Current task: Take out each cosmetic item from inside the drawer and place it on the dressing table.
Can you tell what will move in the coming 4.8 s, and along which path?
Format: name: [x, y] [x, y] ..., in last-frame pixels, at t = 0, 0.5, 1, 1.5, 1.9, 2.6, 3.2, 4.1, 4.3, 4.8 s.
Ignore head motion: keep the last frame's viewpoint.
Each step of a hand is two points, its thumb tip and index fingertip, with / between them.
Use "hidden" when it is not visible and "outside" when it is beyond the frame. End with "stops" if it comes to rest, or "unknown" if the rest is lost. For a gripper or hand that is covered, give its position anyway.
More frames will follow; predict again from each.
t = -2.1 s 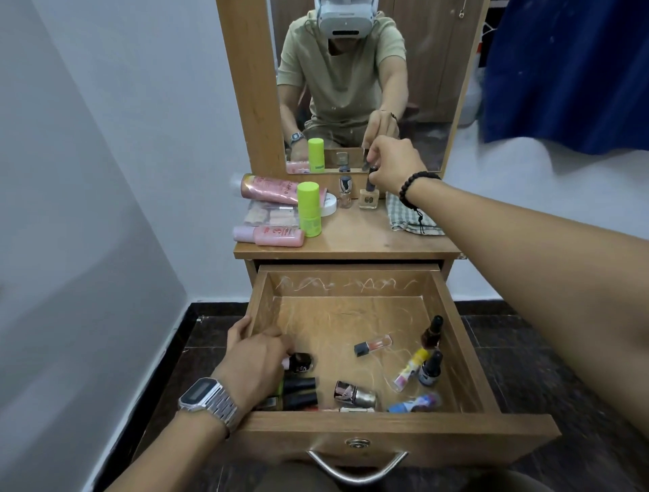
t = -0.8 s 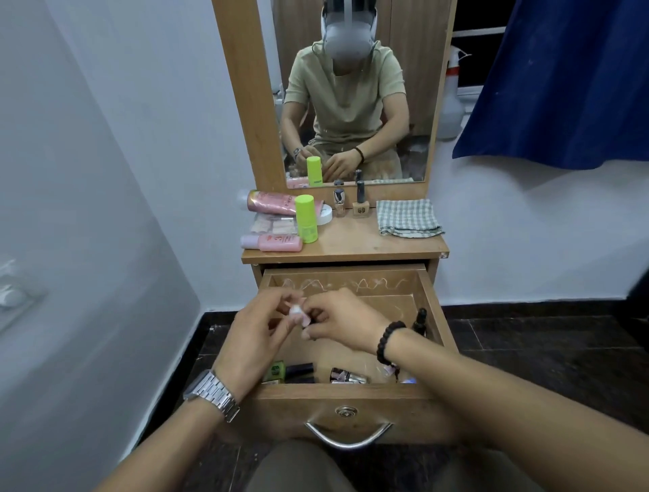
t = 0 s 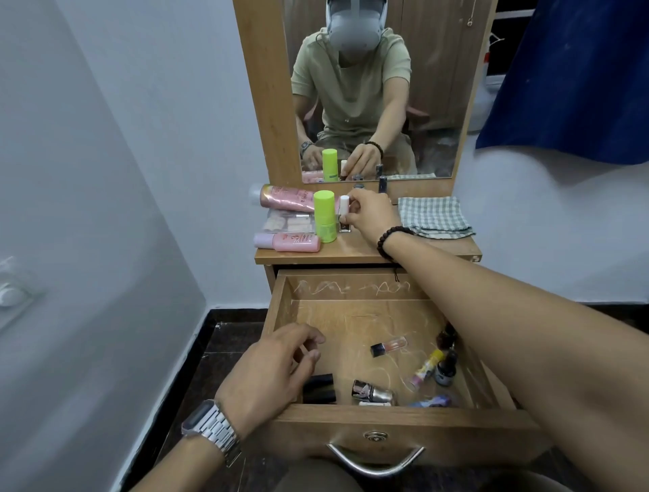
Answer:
lipstick with clear cap and black base: [388, 346] [388, 346] [388, 346] [382, 351] [379, 335] [352, 231] [341, 237] [332, 237] stops
left hand: [321, 351]/[328, 341] [320, 352]/[329, 342] [311, 349]/[318, 343] [313, 354]/[321, 354] [313, 353]/[318, 354] [314, 351]/[320, 352] [313, 352]/[317, 352] [311, 348]/[317, 350] [313, 356]/[318, 356] [327, 379]/[333, 363]
right hand: [344, 217]/[346, 211] [338, 208]/[341, 206] [351, 204]/[349, 204] [391, 357]/[374, 344] [382, 330]/[384, 327] [348, 229]/[351, 222] [342, 251]/[349, 252] [357, 281]/[354, 270] [367, 344]/[363, 334] [365, 359]/[358, 350]

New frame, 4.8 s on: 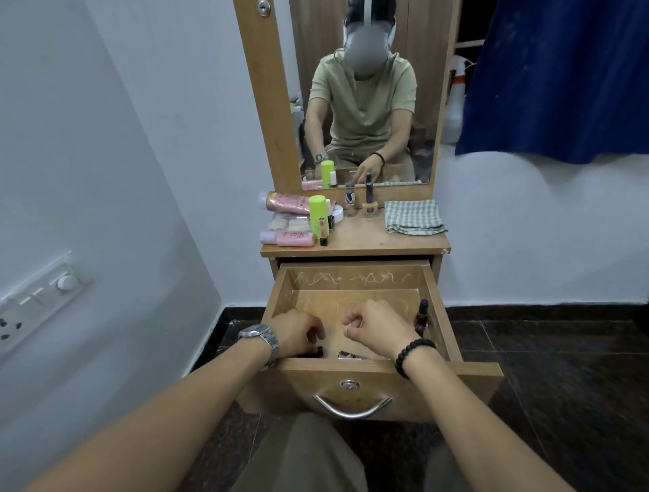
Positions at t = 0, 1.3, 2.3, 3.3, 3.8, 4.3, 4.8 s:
green nail polish with black cap: [312, 351] [368, 209] stops
pale blue nail polish with black cap: [417, 344] [417, 344] [417, 344] [417, 343] [402, 306] [358, 202] [354, 212]
left hand: [316, 347]/[323, 336] [371, 196]/[369, 192] [379, 197]/[374, 192] [420, 334]/[431, 326] [401, 291]/[406, 285] [360, 186]/[362, 184] [355, 195]/[359, 195]
right hand: [346, 329]/[342, 323] [348, 306]/[343, 296] [347, 307]/[343, 296] [436, 279]/[431, 278] [440, 269]/[435, 268] [431, 267]/[426, 263] [425, 276]/[420, 269]

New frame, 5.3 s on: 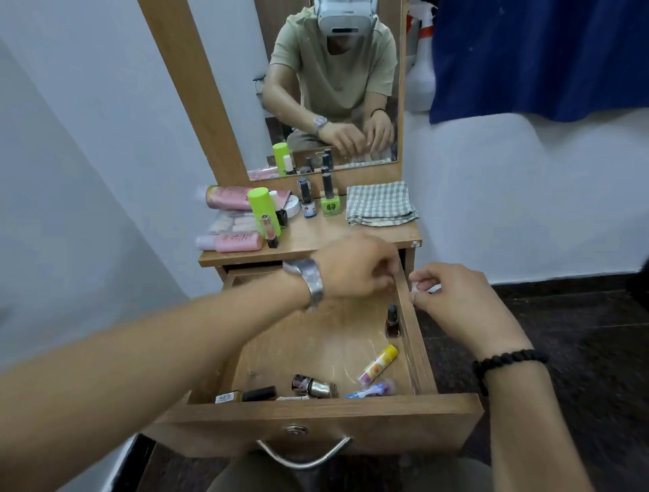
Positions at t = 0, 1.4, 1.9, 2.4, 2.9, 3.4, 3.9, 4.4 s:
dark red nail polish with black cap: [392, 323] [338, 207] stops
yellow lip balm tube: [378, 365] [378, 365] [378, 365] [378, 365] [357, 375] [282, 210] [284, 207] [283, 186]
left hand: [390, 278]/[392, 270] [330, 187]/[337, 186] [332, 182]/[338, 182] [266, 333]/[269, 332] [234, 358]/[242, 357] [234, 356]/[240, 358] stops
right hand: [417, 292]/[408, 279] [402, 278]/[399, 265] [399, 283]/[394, 269] [388, 329]/[351, 333] [381, 352]/[367, 357] [291, 220]/[297, 209] [291, 211]/[295, 208] [285, 178]/[294, 182]

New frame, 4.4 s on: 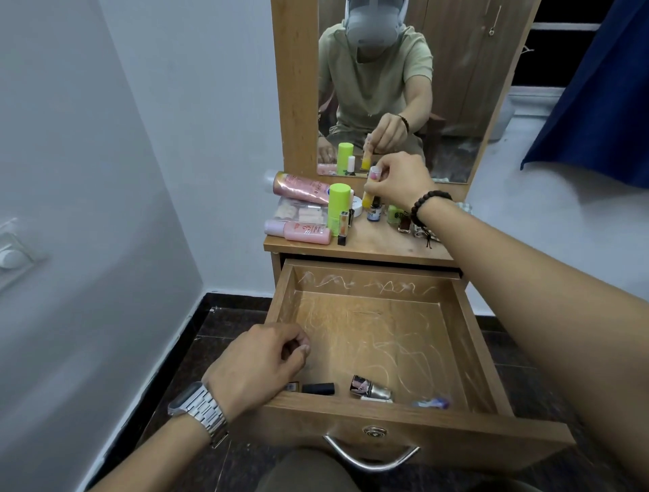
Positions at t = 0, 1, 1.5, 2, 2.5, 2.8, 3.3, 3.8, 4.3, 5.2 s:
yellow lip balm tube: [371, 188] [361, 203] stops
orange nail polish with black cap: [301, 387] [301, 387] [301, 387] [300, 386] [364, 256] [380, 215] stops
nail polish with shiny patterned cap: [370, 389] [370, 389] [370, 389] [370, 389] [370, 389] [370, 389] [370, 389] [370, 389] [370, 389] [368, 302]
left hand: [308, 345]/[310, 349] [308, 343]/[308, 349] [306, 344]/[309, 349] [295, 342]/[309, 342] [295, 341]/[307, 343] [298, 341]/[309, 344] [300, 342]/[308, 344] stops
right hand: [371, 180]/[377, 186] [352, 198]/[370, 198] [348, 188]/[345, 183] [320, 383]/[315, 381] [363, 234]/[376, 236] [375, 189]/[387, 194] [376, 192]/[383, 192] [377, 192]/[387, 191] [378, 179]/[385, 182] [366, 314]/[370, 304]

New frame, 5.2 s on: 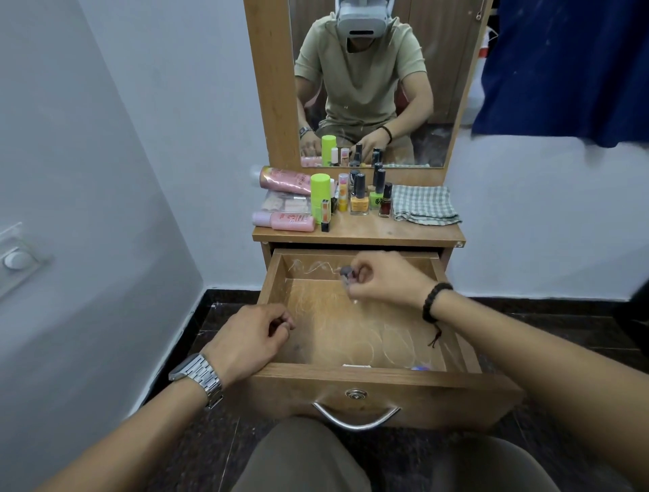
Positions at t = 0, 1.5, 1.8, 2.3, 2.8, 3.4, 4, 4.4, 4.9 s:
nail polish with shiny patterned cap: [349, 281] [345, 204] stops
pink lip balm with red base: hidden hidden hidden hidden [341, 337] [344, 264] [371, 199] [368, 223] [385, 201]
blue lip balm tube: [420, 368] [420, 368] [412, 357] [398, 337] [385, 317] [405, 292] [415, 290] stops
left hand: [289, 323]/[296, 326] [310, 343]/[322, 352] [333, 357]/[344, 363] [336, 360]/[344, 364] [340, 337]/[345, 342] [342, 273]/[351, 263] [379, 198]/[378, 185] [370, 224]/[368, 220] [391, 205]/[385, 198]
right hand: [347, 292]/[351, 283] [397, 344]/[387, 343] [411, 356]/[396, 369] [413, 359]/[397, 365] [391, 312]/[378, 315] [405, 284]/[402, 269] [420, 282]/[412, 265] stops

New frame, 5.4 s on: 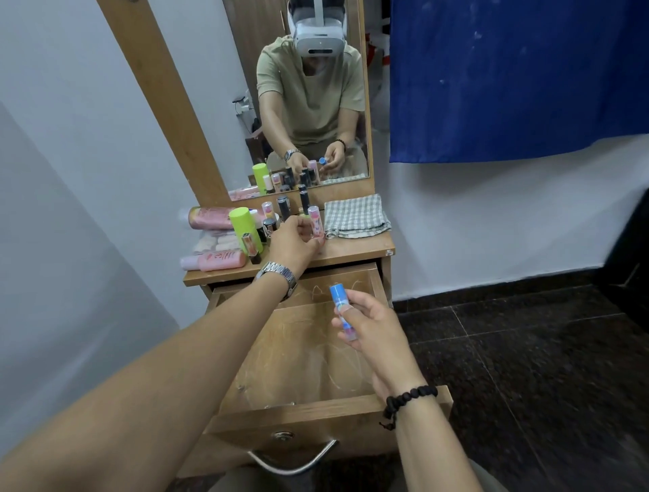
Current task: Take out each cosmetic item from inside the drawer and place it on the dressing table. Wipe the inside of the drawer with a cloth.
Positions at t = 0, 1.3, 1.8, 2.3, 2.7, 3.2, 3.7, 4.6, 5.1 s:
blue lip balm tube: [343, 308] [333, 302] [327, 308] [290, 229] [295, 229] stops
green and white checkered cloth: [356, 217] [356, 217] [356, 217] [356, 217] [356, 217] [356, 217] [348, 213] [340, 302] [304, 339]
left hand: [321, 236]/[311, 224] [281, 344]/[282, 342] [330, 316]/[338, 294] [297, 232]/[288, 231] [301, 238]/[293, 231] [298, 240]/[298, 233] [391, 227]/[374, 220] [258, 404]/[271, 387] [225, 415]/[238, 407]
right hand: [341, 305]/[337, 288] [333, 309]/[333, 297] [320, 309]/[337, 287] [335, 297]/[342, 282] [333, 299]/[339, 282] [339, 298]/[347, 279] [365, 291]/[373, 272] [340, 306]/[326, 273] [285, 383]/[282, 333]

